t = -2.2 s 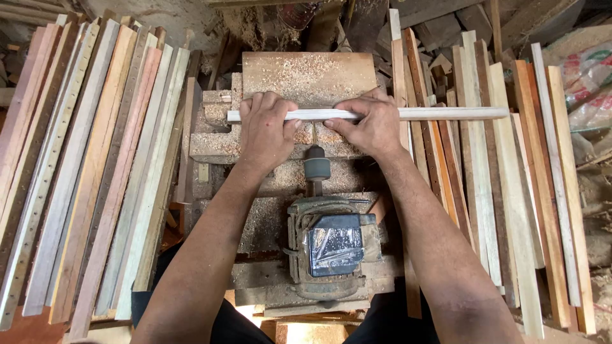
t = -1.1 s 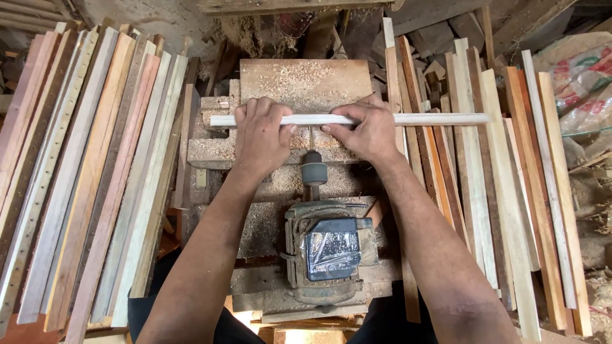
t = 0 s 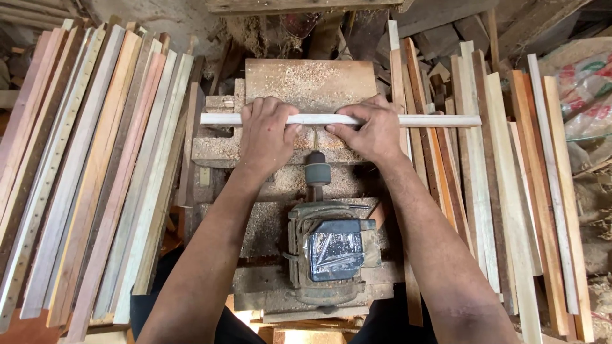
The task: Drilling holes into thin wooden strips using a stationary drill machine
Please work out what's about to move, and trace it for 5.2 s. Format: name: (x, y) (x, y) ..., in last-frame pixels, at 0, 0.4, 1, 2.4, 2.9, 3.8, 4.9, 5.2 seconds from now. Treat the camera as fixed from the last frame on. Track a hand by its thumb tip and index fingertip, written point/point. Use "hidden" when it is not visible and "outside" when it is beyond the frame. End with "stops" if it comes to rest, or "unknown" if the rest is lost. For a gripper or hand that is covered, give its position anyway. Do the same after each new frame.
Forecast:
white wooden strip: (340, 119) (339, 120) (337, 119) (325, 122) (312, 119) (309, 122) (297, 120) (296, 121)

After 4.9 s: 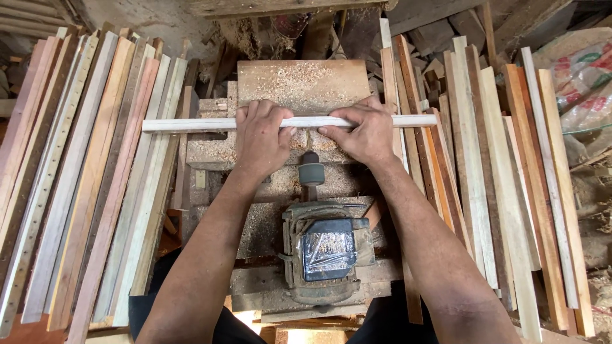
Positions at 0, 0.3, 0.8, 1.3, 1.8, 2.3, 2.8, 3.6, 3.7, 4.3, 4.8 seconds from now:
white wooden strip: (290, 121) (288, 123) (276, 121) (276, 123) (268, 118) (260, 122) (260, 124) (247, 122) (247, 122) (245, 124) (237, 123)

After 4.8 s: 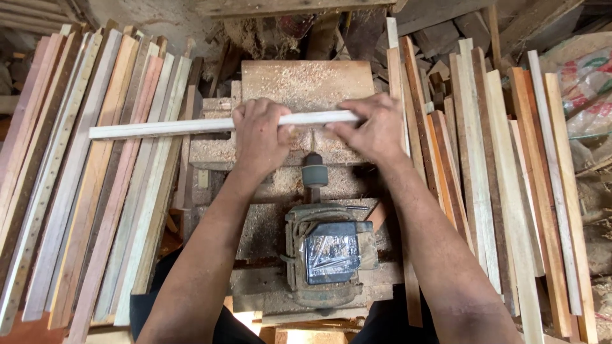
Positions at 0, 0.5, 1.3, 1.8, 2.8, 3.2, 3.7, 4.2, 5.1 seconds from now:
white wooden strip: (241, 123) (233, 124) (228, 128) (219, 125) (212, 124) (206, 125) (206, 127) (195, 123) (193, 125)

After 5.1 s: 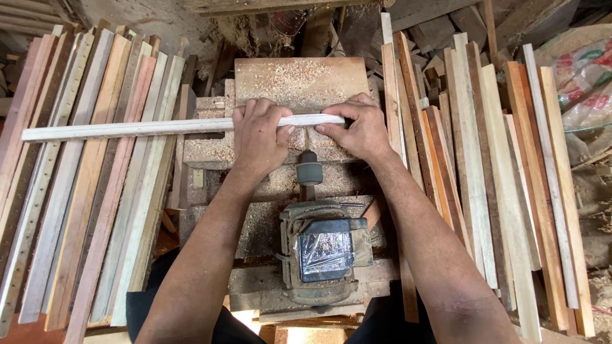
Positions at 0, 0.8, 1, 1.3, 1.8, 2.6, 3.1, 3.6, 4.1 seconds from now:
white wooden strip: (185, 126) (171, 124) (169, 126) (169, 129) (162, 131) (153, 130) (152, 132) (156, 129) (120, 188)
left hand: (291, 125)/(289, 117) (289, 124)/(290, 115) (291, 127)/(290, 118) (289, 125)/(290, 120) (283, 122)/(284, 118) (290, 126)/(292, 119) (290, 130)/(292, 123) (258, 128)/(249, 110) (170, 145)/(153, 124)
right hand: (319, 128)/(325, 115) (320, 127)/(322, 114) (319, 126)/(321, 113) (318, 127)/(321, 116) (319, 125)/(322, 110) (315, 129)/(317, 116) (315, 128)/(317, 117) (319, 123)/(320, 106) (166, 115)/(190, 121)

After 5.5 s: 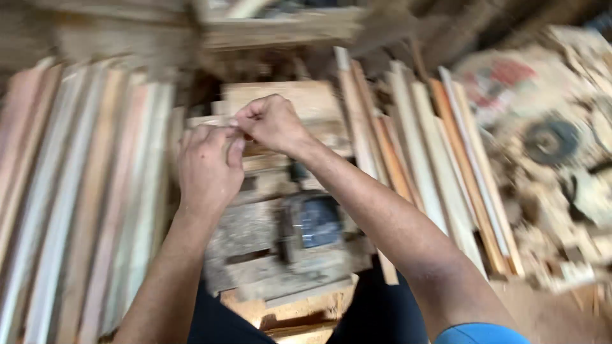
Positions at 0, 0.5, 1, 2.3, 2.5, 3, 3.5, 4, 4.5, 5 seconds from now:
pale cream wooden strip: (421, 162) (421, 162) (421, 162) (438, 198) (435, 188) (422, 169) (378, 148) (373, 131) (400, 144) (420, 149)
left hand: (242, 145)/(233, 135) (443, 197)/(443, 178) (463, 218)/(463, 202) (483, 205)/(465, 201) (479, 188)/(469, 189) (465, 180)/(475, 167) (401, 148)/(401, 137) (353, 115)/(356, 108) (330, 118)/(332, 107) (336, 119)/(341, 112)
right hand: (236, 122)/(235, 120) (456, 186)/(458, 181) (464, 212)/(462, 212) (473, 208)/(475, 216) (465, 206)/(476, 204) (448, 191)/(461, 178) (399, 156)/(406, 141) (376, 128)/(377, 114) (376, 131)/(380, 117) (364, 125)/(368, 116)

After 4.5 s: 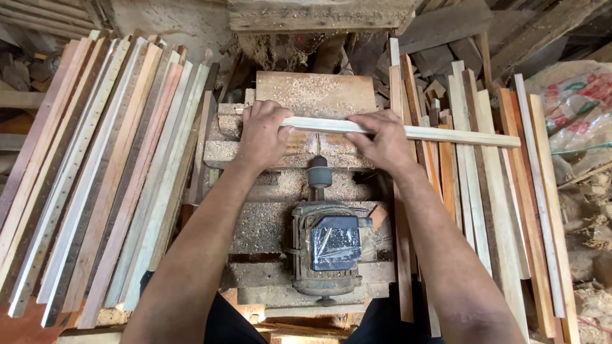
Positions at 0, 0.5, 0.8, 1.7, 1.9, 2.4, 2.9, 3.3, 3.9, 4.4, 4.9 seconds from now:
pale cream wooden strip: (387, 130) (406, 131) (410, 131) (423, 130) (417, 131) (418, 131) (416, 132) (415, 127) (423, 129) stops
left hand: (292, 130)/(292, 118) (298, 131)/(303, 122) (299, 130)/(306, 122) (308, 134)/(313, 123) (305, 133)/(310, 122) (307, 132)/(313, 124) (308, 133)/(314, 125) (304, 127)/(308, 118) (308, 134)/(313, 122) (308, 131)/(315, 124) (309, 134)/(314, 127)
right hand: (347, 136)/(348, 119) (331, 133)/(335, 120) (333, 135)/(335, 122) (343, 135)/(344, 121) (339, 136)/(339, 123) (341, 132)/(342, 121) (341, 134)/(342, 121) (331, 131)/(334, 117) (339, 134)/(343, 120) stops

